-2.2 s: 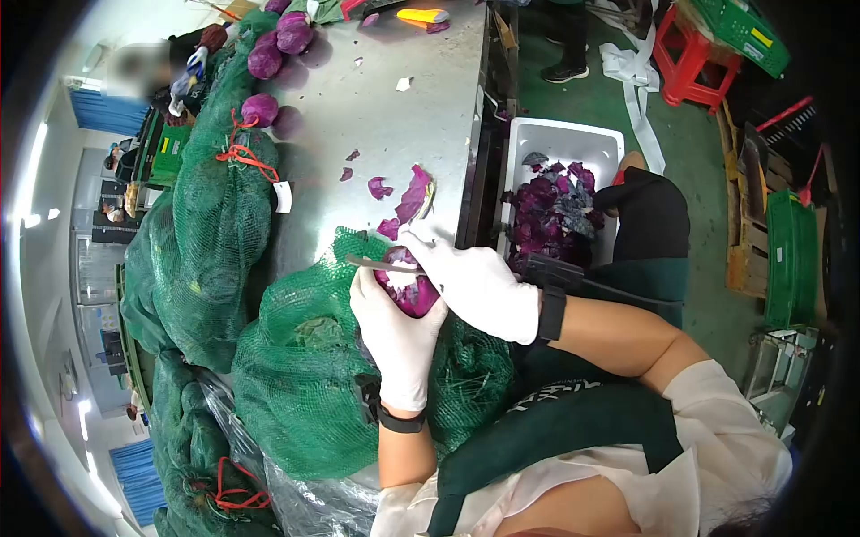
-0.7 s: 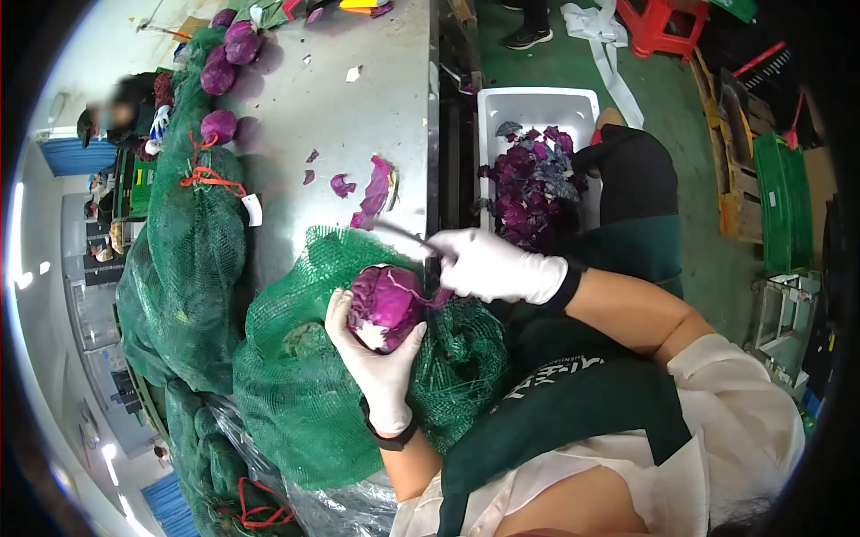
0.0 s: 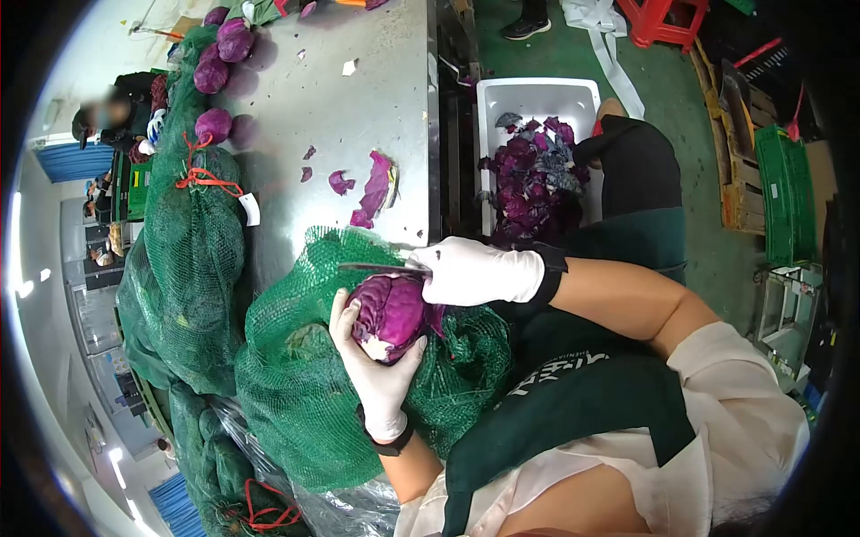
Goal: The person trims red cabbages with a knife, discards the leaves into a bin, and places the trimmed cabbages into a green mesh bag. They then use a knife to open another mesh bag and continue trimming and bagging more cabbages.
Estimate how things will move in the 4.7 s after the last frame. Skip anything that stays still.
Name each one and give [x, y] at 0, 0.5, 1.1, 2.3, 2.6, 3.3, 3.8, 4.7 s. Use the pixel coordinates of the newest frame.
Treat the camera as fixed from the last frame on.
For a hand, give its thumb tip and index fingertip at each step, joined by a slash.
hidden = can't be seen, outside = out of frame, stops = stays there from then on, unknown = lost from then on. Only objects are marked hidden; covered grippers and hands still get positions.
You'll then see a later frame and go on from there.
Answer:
curved knife: [403, 270] [379, 284] [510, 138] [419, 158] [436, 148] [501, 202] [477, 239] [463, 244]
red cabbage: [390, 315] [387, 325] [328, 295] [368, 202] [355, 190] hidden hidden [232, 99]
green mesh bag: [343, 376] [343, 376] [343, 376] [343, 376] [343, 376] [343, 376] [343, 376] [344, 400]
left hand: [427, 338]/[355, 302] [424, 359]/[346, 319] [263, 362]/[305, 289] [332, 198]/[363, 168] [315, 175]/[348, 153] outside/[139, 513] outside/[198, 532] [262, 393]/[246, 397]
right hand: [429, 287]/[417, 274] [384, 293]/[395, 284] [500, 165]/[493, 144] [435, 185]/[419, 141] [431, 163]/[435, 154] [495, 229]/[482, 226] [473, 267]/[460, 255] [464, 270]/[451, 262]

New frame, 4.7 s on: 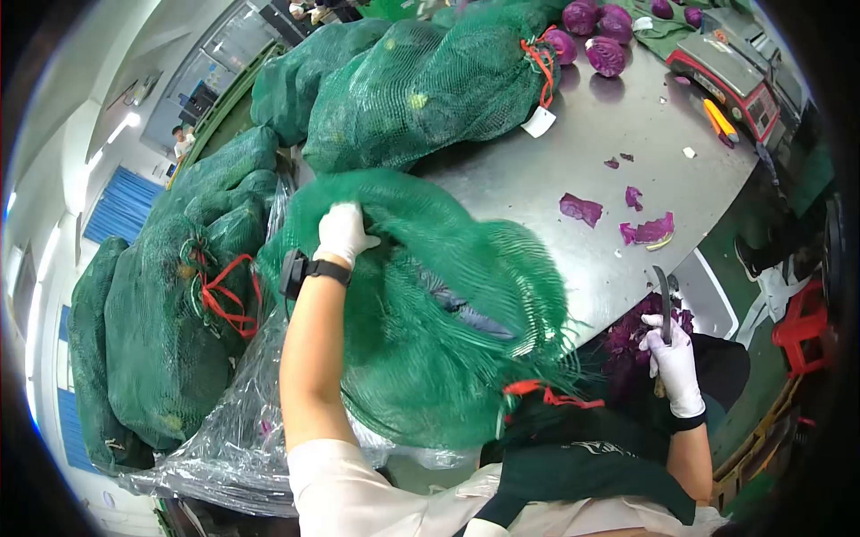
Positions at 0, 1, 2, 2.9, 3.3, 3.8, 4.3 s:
curved knife: [666, 320] [657, 307] [642, 277] [645, 293] [713, 280] [672, 286] [676, 260]
red cabbage: hidden [500, 305] [640, 292] [629, 299] [642, 276] [644, 291] [650, 281]
green mesh bag: [430, 309] [463, 291] stops
left hand: [378, 223]/[361, 208] [505, 382]/[476, 226] [626, 323]/[648, 251] [622, 326]/[635, 257] [645, 312]/[641, 236] [639, 333]/[647, 250] [649, 309]/[652, 243]
right hand: [651, 333]/[646, 320] [643, 329]/[651, 296] [649, 298]/[651, 289] [644, 317]/[658, 275] [703, 287]/[695, 276] [658, 295]/[670, 256] [674, 283]/[668, 269]

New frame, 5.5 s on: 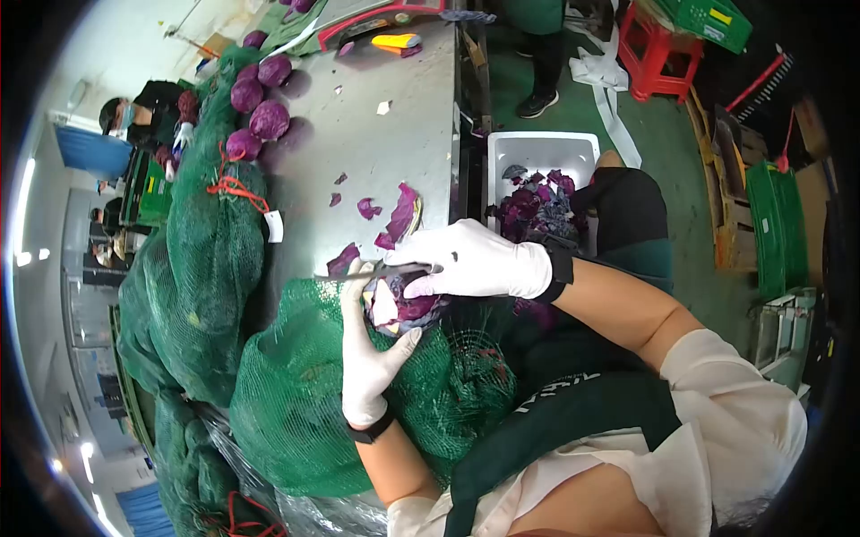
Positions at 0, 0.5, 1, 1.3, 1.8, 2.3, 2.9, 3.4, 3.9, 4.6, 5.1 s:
curved knife: [396, 270] [405, 291] [458, 213] [418, 262] [442, 221] [438, 275] [433, 246] [456, 217] [430, 260] [466, 210] [427, 243]
red cabbage: [403, 298] [410, 300] [397, 300] [407, 301] [413, 305] [424, 288] [421, 302] [406, 293] [431, 272] [409, 302] [422, 297]
left hand: [431, 333]/[369, 272] [444, 315]/[379, 269] [420, 327]/[358, 279] [426, 324]/[353, 272] [435, 337]/[377, 287] [454, 312]/[381, 262] [435, 331]/[373, 278] [434, 320]/[366, 277] [459, 285]/[389, 247] [437, 326]/[368, 288] [443, 327]/[389, 276]
right hand: [415, 294]/[394, 257] [425, 302]/[413, 279] [462, 230]/[461, 217] [425, 280]/[404, 250] [455, 242]/[451, 234] [474, 274]/[421, 235] [437, 254]/[412, 216] [455, 240]/[437, 193] [462, 269]/[432, 217] [453, 233]/[455, 196] [432, 280]/[429, 248]

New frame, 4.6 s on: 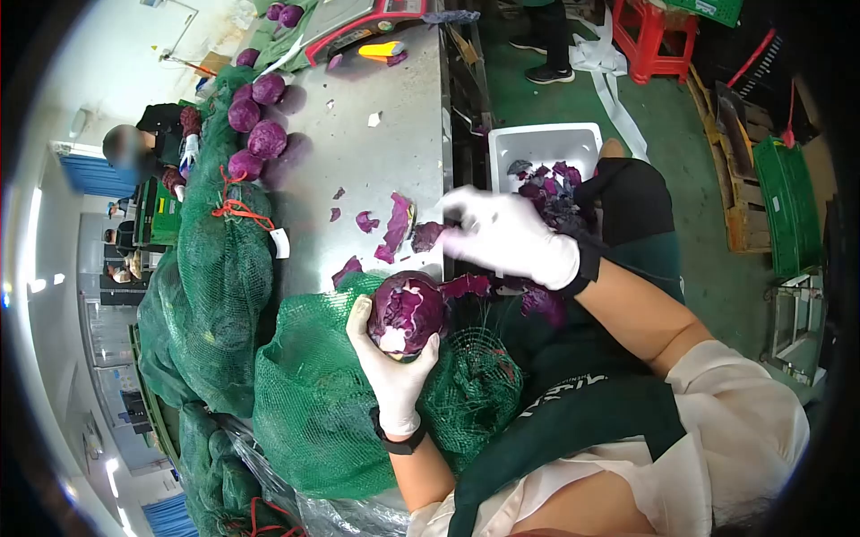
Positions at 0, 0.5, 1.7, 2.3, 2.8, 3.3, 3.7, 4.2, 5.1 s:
curved knife: [454, 222] [421, 255] [459, 262] [405, 289] [423, 280] [427, 311] [414, 304] [434, 248] [413, 258]
red cabbage: [406, 314] [417, 310] [411, 326] [397, 338] [399, 333] [404, 332] [388, 335] [406, 303] [413, 274]
left hand: [435, 335]/[365, 303] [440, 336]/[383, 292] [440, 354]/[380, 309] [422, 374]/[353, 325] [430, 353]/[358, 320] [438, 346]/[366, 320] [428, 347]/[351, 320] [404, 345]/[403, 294] [447, 289]/[373, 244]
right hand: [442, 246]/[443, 208] [426, 292]/[425, 259] [466, 276]/[440, 256] [402, 315]/[393, 272] [438, 304]/[401, 265] [437, 328]/[422, 302] [426, 316]/[401, 288] [426, 271]/[413, 246] [438, 251]/[394, 222]

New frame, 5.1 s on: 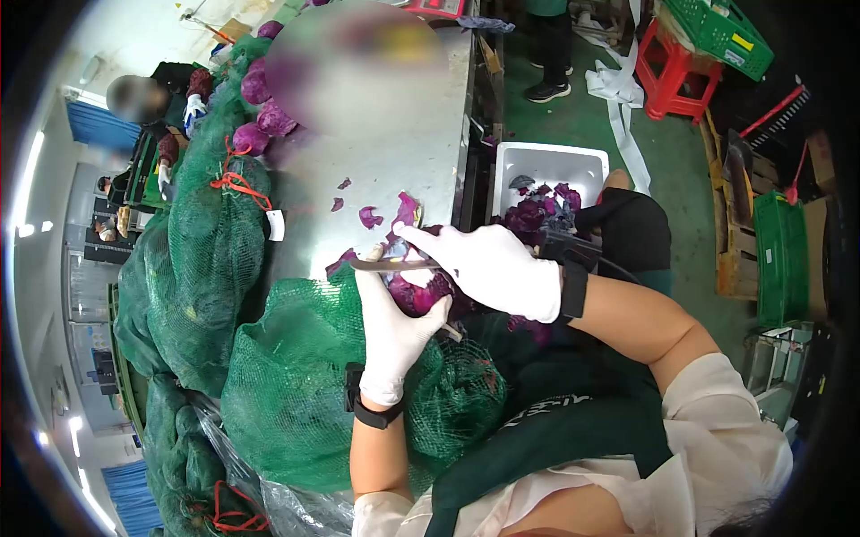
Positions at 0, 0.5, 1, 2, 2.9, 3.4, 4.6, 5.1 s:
curved knife: [419, 264] [483, 151] [437, 245] [391, 223] [465, 228] [419, 264] [425, 314] [453, 191]
red cabbage: [417, 281] [426, 293] [430, 290] [398, 287] [393, 302] [422, 297] [412, 287] [432, 295]
left hand: [448, 300]/[379, 244] [448, 317]/[392, 258] [456, 318]/[394, 262] [424, 304]/[365, 257] [408, 342]/[354, 277] [443, 340]/[373, 267] [457, 324]/[386, 258] [455, 326]/[396, 260]
right hand: [445, 260]/[405, 224] [489, 164]/[484, 156] [444, 288]/[434, 246] [404, 230]/[415, 231] [473, 237]/[459, 236] [430, 296]/[414, 254] [449, 300]/[432, 285] [453, 201]/[452, 196]

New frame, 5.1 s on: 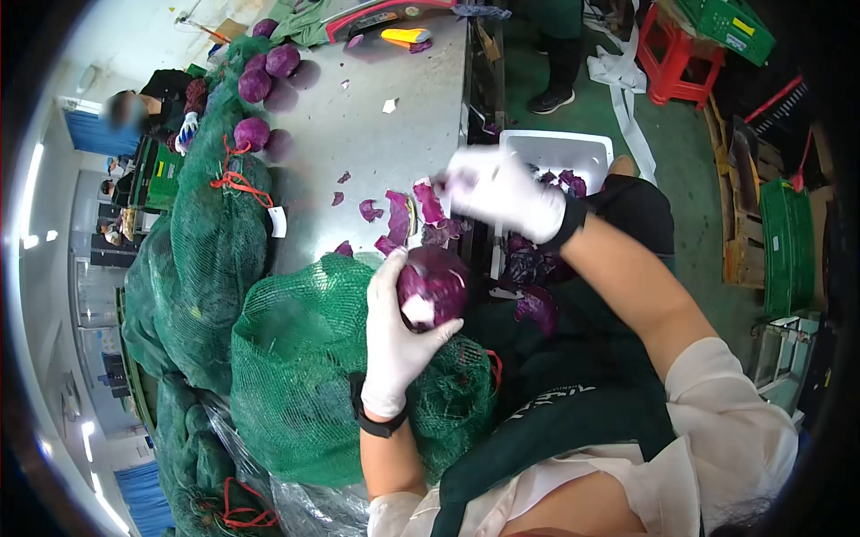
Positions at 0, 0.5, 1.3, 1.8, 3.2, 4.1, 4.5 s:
curved knife: [450, 181] [431, 293] [428, 275] [511, 185] [422, 235] [427, 175] [455, 164]
red cabbage: [431, 287] [429, 293] [435, 306] [381, 302] [398, 241] [392, 231] [387, 224]
left hand: [456, 319]/[394, 253] [471, 331]/[394, 264] [455, 339]/[413, 274] [393, 337]/[343, 290] [416, 263]/[355, 227] [415, 269]/[360, 214] [361, 247]/[365, 214]
right hand: [450, 191]/[449, 187] [443, 283]/[440, 265] [442, 283]/[450, 266] [506, 198]/[524, 201] [430, 246]/[407, 212] [421, 188]/[426, 179] [442, 181]/[446, 190]

